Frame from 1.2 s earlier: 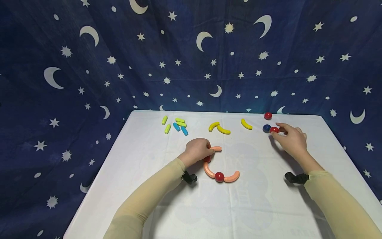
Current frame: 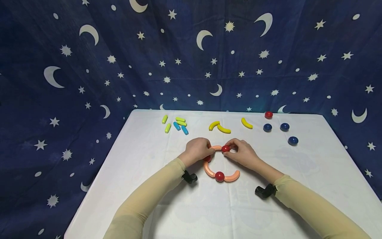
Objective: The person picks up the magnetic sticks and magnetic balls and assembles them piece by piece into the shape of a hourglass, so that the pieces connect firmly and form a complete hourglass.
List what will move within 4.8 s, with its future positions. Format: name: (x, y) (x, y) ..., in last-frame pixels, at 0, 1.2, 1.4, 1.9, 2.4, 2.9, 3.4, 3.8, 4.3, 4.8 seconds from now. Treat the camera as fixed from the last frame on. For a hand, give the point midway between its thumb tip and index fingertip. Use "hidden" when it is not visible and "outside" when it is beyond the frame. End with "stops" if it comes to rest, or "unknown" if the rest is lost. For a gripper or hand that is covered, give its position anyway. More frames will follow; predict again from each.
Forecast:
ring assembly of pink curved sticks and red balls: (219, 165) (224, 167) (225, 167) (223, 166) (224, 164) (224, 162) (222, 161) (222, 161) (222, 159) (225, 159)
red magnetic ball: (226, 149) (221, 148) (221, 148) (222, 149) (219, 148) (218, 148) (219, 149) (219, 148) (224, 147) (232, 150)
right hand: (227, 150) (247, 163) (247, 174) (240, 166) (237, 162) (233, 155) (231, 155) (230, 154) (233, 151) (235, 152)

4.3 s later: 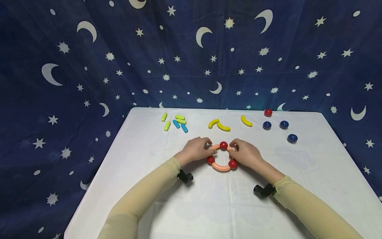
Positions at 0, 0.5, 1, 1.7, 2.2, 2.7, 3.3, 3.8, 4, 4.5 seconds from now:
red magnetic ball: (223, 145) (232, 148) (237, 153) stops
short lime-green magnetic stick: hidden hidden hidden hidden (167, 125) (167, 125) (167, 127) (176, 126) (183, 128) (203, 134)
left hand: (215, 150) (214, 154) (217, 145) (209, 141) (169, 124) (167, 126) (166, 129) (176, 128) (184, 130) (205, 136)
right hand: (233, 149) (235, 150) (240, 154) stops

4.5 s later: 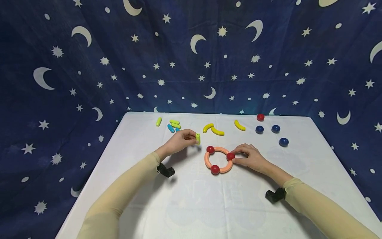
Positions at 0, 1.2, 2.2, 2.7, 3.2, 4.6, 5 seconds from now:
red magnetic ball: (230, 157) (230, 157) (230, 157) (231, 158) (228, 161) (215, 170) (215, 171)
short lime-green magnetic stick: (198, 138) (211, 144) (211, 144) (213, 142) (219, 138) (231, 150) (232, 151)
left hand: (199, 140) (212, 145) (211, 167) (212, 168) (207, 159) (209, 149) (208, 148)

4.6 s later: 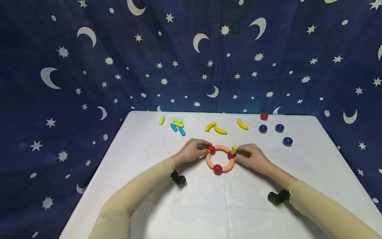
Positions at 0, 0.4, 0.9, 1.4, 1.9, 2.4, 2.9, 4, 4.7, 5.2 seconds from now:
short lime-green magnetic stick: (162, 121) (162, 121) (162, 121) (162, 121) (163, 120) (163, 121) (163, 121) (165, 118) (196, 127) (209, 141)
left hand: (212, 148) (210, 147) (175, 124) (160, 120) (160, 121) (160, 121) (160, 123) (164, 119) (196, 129) (211, 143)

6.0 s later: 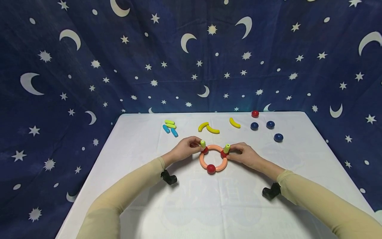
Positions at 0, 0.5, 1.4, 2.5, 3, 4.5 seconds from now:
red magnetic ball: (211, 169) (211, 169) (203, 161) (200, 148) stops
short lime-green magnetic stick: (227, 149) (226, 149) (225, 150) (208, 163) stops
short lime-green magnetic stick: (203, 144) (203, 145) (206, 139) (222, 146) stops
left hand: (205, 147) (202, 159) (206, 163) (202, 147) (204, 147) (172, 122)
right hand: (227, 154) (227, 154) (227, 156) (222, 168) (226, 152) (227, 153)

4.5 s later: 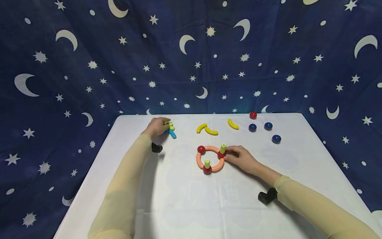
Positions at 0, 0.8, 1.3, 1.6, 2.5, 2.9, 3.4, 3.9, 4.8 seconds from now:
short lime-green magnetic stick: (169, 123) (162, 125) (152, 128) (151, 128) (180, 130) (194, 139) (200, 142) stops
left hand: (170, 123) (160, 124) (151, 128) (150, 129) (182, 131) (196, 140) (202, 144) (202, 145) (202, 149)

